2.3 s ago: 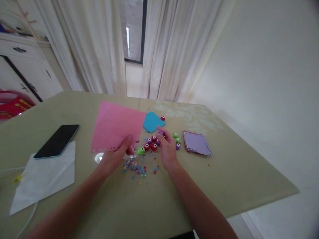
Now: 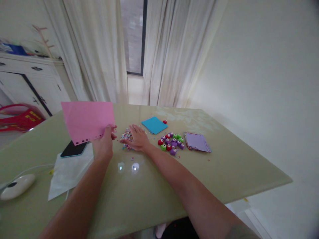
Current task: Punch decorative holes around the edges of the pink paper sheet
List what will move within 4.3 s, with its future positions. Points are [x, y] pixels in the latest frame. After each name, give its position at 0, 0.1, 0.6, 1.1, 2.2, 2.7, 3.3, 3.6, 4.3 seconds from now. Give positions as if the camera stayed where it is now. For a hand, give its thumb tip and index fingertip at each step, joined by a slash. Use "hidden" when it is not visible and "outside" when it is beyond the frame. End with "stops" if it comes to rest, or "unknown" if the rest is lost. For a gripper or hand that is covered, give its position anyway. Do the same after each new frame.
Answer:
pink paper sheet: [90, 121] [88, 121] [85, 121] [84, 122] [87, 123] [93, 123] [101, 122] [111, 121] [123, 126]
pile of paper confetti: [128, 139] [130, 140] [131, 141] [130, 143] [135, 153] [133, 153] [139, 153] [152, 147] [152, 147]
green craft punch: [163, 147] [163, 147] [163, 147] [163, 147] [163, 147] [163, 147] [163, 147] [164, 145] [162, 136]
left hand: [110, 126]/[114, 127] [109, 126]/[113, 127] [107, 125]/[110, 126] [106, 126]/[108, 128] [107, 129]/[108, 132] unknown
right hand: [121, 140]/[130, 126] [127, 128]/[135, 121] [131, 120]/[126, 124] [123, 135]/[120, 142] [121, 142]/[121, 144] [118, 166]/[121, 143] [133, 154]/[133, 143] [157, 146]/[161, 143] [160, 137]/[160, 134]

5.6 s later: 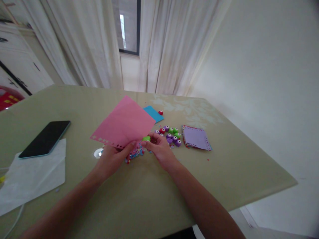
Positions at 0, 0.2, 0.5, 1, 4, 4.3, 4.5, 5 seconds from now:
pink paper sheet: [124, 123] [124, 123] [123, 125] [122, 126] [107, 115] [106, 114] [106, 115] [102, 113]
green craft punch: [147, 139] [147, 138] [144, 140] [142, 139] [161, 143] [157, 143] [157, 143] [153, 144]
bunch of colorful craft punches: [169, 135] [169, 135] [169, 135] [169, 135] [164, 135] [161, 136] [162, 137] [155, 138]
right hand: [140, 143]/[142, 137] [143, 140]/[144, 138] [143, 137]/[143, 140] [138, 136]/[140, 140] [165, 128]/[170, 124] [162, 129]/[164, 125] [162, 127]/[165, 122] [154, 127]/[154, 124]

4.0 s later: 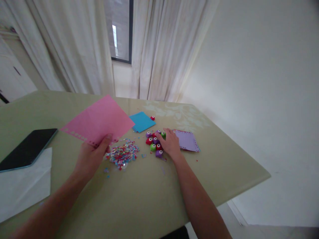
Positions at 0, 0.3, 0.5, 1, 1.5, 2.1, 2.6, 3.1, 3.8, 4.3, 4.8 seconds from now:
pink paper sheet: [99, 121] [98, 121] [99, 122] [94, 120] [88, 117] [85, 117] [84, 117] [97, 121] [112, 127] [112, 127] [120, 130]
green craft punch: [153, 147] [149, 148] [150, 148] [146, 149] [132, 150] [123, 150] [112, 151] [115, 149] hidden hidden hidden
bunch of colorful craft punches: [156, 140] [153, 141] [154, 141] [147, 143] [133, 146] [121, 146] [116, 148] [120, 145] stops
purple craft punch: [159, 153] [158, 154] [159, 154] [158, 157] [143, 162] [133, 161] [122, 160] [123, 160] [134, 145] stops
left hand: [111, 137]/[109, 147] [111, 136]/[111, 145] [112, 137]/[110, 147] [108, 135]/[110, 142] [103, 133]/[103, 140] [98, 131]/[99, 140] [97, 131]/[98, 142] [106, 132]/[103, 145] [123, 142]/[118, 150] [123, 142]/[122, 145] [126, 147]/[125, 152]
right hand: [157, 133]/[162, 129] [154, 134]/[156, 130] [154, 132]/[157, 127] [147, 133]/[146, 129] [131, 134]/[135, 129] [120, 146]/[131, 135] [126, 143]/[128, 137] [119, 165]/[123, 155] [132, 150]/[134, 144] [133, 147]/[133, 142] [133, 147]/[133, 147]

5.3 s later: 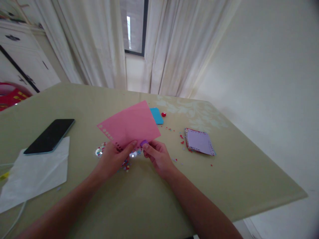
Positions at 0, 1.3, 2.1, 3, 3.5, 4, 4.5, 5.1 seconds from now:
pink paper sheet: [131, 125] [122, 121] [115, 117] [125, 122] [126, 123] [128, 124] [133, 126] [126, 124]
purple craft punch: [144, 143] [163, 137] [166, 136] stops
left hand: [136, 142]/[135, 147] [133, 138]/[125, 151] [127, 134]/[123, 145] [132, 139]/[129, 147] [133, 139]/[131, 146] [134, 141]/[132, 147] [136, 143]/[136, 146] [135, 140]/[130, 148]
right hand: [143, 145]/[142, 145] [160, 137]/[159, 135] [144, 143]/[145, 135] [138, 150]/[142, 141] [141, 149]/[141, 142] [143, 145]/[144, 141] [145, 141]/[146, 143] [146, 140]/[149, 138]

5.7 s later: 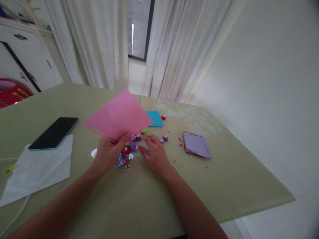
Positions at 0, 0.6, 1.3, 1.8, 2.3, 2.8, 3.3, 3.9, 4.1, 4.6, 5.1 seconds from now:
pink paper sheet: [120, 118] [121, 119] [129, 124] [130, 124] [130, 124] [132, 124] [132, 124] [132, 125] [132, 125] [129, 123] [129, 123]
purple craft punch: [134, 145] [146, 142] [150, 142] [151, 142] [151, 144] [151, 144] [151, 146] [151, 146] [152, 145] [149, 143] [149, 144]
left hand: [132, 134]/[125, 145] [127, 131]/[124, 142] [131, 135]/[128, 150] [131, 136]/[128, 150] [133, 136]/[129, 151] [133, 136]/[129, 152] [134, 136]/[129, 151] [134, 136]/[129, 153] [134, 136]/[129, 152] [131, 135]/[127, 151] [131, 134]/[128, 150]
right hand: [141, 146]/[138, 138] [139, 145]/[142, 141] [151, 137]/[147, 145] [152, 137]/[149, 146] [151, 139]/[147, 146] [151, 138]/[150, 146] [149, 141]/[146, 147] [151, 139]/[149, 149] [154, 136]/[149, 146] [145, 147]/[143, 141] [145, 148]/[143, 142]

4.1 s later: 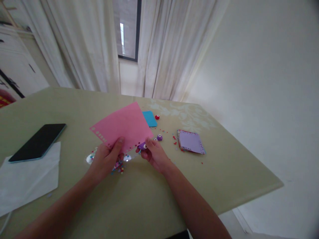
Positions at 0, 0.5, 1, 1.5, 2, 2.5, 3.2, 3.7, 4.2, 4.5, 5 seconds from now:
pink paper sheet: [123, 127] [120, 125] [120, 125] [120, 125] [123, 127] [125, 128] [126, 129] [117, 124] [102, 116] [108, 117] [117, 124]
purple craft punch: [143, 146] [139, 145] [139, 145] [138, 146] [143, 140] [143, 140] [144, 140] [150, 139] hidden hidden hidden
purple craft punch: hidden hidden hidden hidden hidden hidden hidden hidden [132, 138] [139, 142] [142, 142]
left hand: [125, 138]/[122, 155] [122, 138]/[120, 154] [122, 137]/[120, 153] [123, 138]/[120, 154] [125, 139]/[122, 154] [127, 140]/[122, 153] [127, 141]/[124, 152] [122, 136]/[119, 151] [117, 134]/[110, 146] [114, 132]/[111, 147] [121, 136]/[117, 149]
right hand: [146, 137]/[142, 147] [138, 148]/[136, 143] [138, 149]/[136, 144] [137, 149]/[136, 145] [142, 141]/[142, 141] [143, 140]/[143, 142] [141, 140]/[143, 141] [144, 141]/[145, 138] [141, 144]/[138, 133] [139, 147]/[136, 141] [136, 146]/[141, 138]

